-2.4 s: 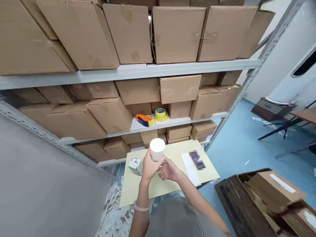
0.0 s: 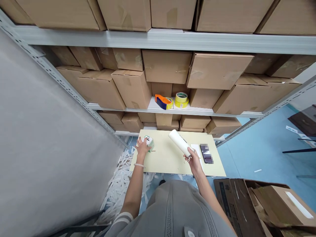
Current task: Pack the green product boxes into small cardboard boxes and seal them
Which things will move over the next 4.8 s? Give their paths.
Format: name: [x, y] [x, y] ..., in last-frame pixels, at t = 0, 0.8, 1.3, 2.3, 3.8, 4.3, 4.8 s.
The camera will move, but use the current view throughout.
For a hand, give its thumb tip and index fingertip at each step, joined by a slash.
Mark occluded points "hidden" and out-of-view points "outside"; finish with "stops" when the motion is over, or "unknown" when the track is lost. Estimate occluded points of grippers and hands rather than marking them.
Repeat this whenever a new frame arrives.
white cylindrical bottle: [181, 144] [188, 141] [197, 140] [173, 148] [171, 150] stops
green and white product box: [149, 142] [156, 132] [170, 141] [169, 152] stops
left hand: [150, 147]/[148, 139] [147, 139]/[151, 139] [160, 143]/[157, 139] [170, 158]/[168, 148] [170, 157]/[167, 147] stops
right hand: [188, 148]/[187, 148] [196, 147]/[195, 147] [205, 147]/[205, 146] [176, 149]/[175, 143] [174, 154]/[175, 152] [176, 153]/[173, 153] [174, 155]/[172, 153]

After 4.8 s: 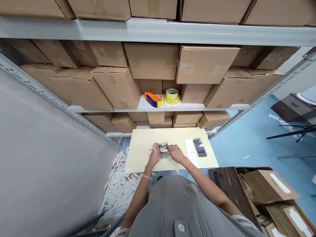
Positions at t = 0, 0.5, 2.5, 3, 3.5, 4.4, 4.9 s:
green and white product box: [163, 149] [164, 150] [166, 152] [166, 151] [159, 145] [141, 142] [143, 142]
left hand: [162, 155]/[159, 145] [163, 155]/[160, 144] [164, 148]/[161, 146] [162, 147]/[163, 146] [154, 140]/[159, 143] unknown
right hand: [168, 153]/[166, 151] [167, 151]/[166, 150] [168, 147]/[165, 149] unknown

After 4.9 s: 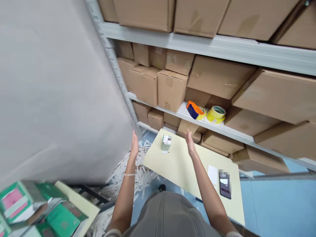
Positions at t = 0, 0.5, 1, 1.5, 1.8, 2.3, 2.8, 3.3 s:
right hand: [191, 132]/[187, 129] [169, 143]/[164, 137] outside unknown

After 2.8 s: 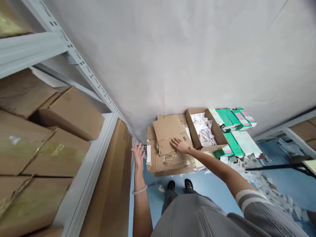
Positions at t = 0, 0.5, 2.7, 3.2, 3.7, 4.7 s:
small brown cardboard box with white label: [171, 133] [181, 118] outside outside outside outside
left hand: [131, 149]/[136, 142] [143, 138]/[147, 134] outside outside outside outside
right hand: [176, 150]/[170, 142] [198, 134]/[195, 128] outside unknown

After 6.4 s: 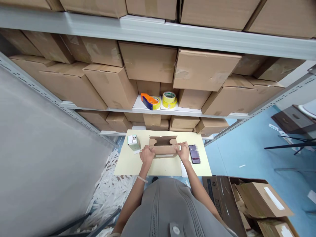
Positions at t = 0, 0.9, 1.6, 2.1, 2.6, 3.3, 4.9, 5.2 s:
orange and blue tape dispenser: [150, 101] [150, 101] [150, 101] [148, 100] [158, 114] [174, 139] [164, 140] [162, 141]
left hand: [152, 149]/[150, 149] [153, 149]/[147, 144] [162, 155]/[164, 144] [159, 157]/[164, 144] [157, 156]/[164, 144] [161, 150]/[162, 142] [148, 141]/[146, 143] unknown
right hand: [177, 148]/[177, 145] [165, 154]/[162, 143] [162, 143]/[160, 136] [146, 106]/[150, 103] [163, 113]/[161, 116] [176, 131]/[177, 139] [166, 133]/[173, 139] [163, 134]/[171, 139]

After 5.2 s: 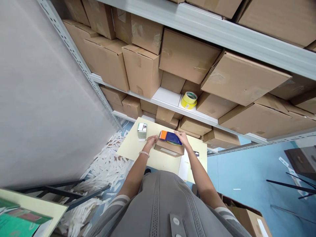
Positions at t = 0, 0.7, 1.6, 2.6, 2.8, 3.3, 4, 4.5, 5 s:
orange and blue tape dispenser: [170, 138] [170, 138] [174, 140] [195, 148] [193, 147] [193, 148] [202, 148] [185, 106] [169, 95]
right hand: [175, 132]/[180, 138] [174, 131]/[180, 138] [177, 131]/[183, 139] [196, 141]/[199, 147] [192, 140]/[196, 144] [193, 141]/[196, 145] [207, 141]/[206, 149] [193, 102]/[192, 113] [166, 90]/[171, 96]

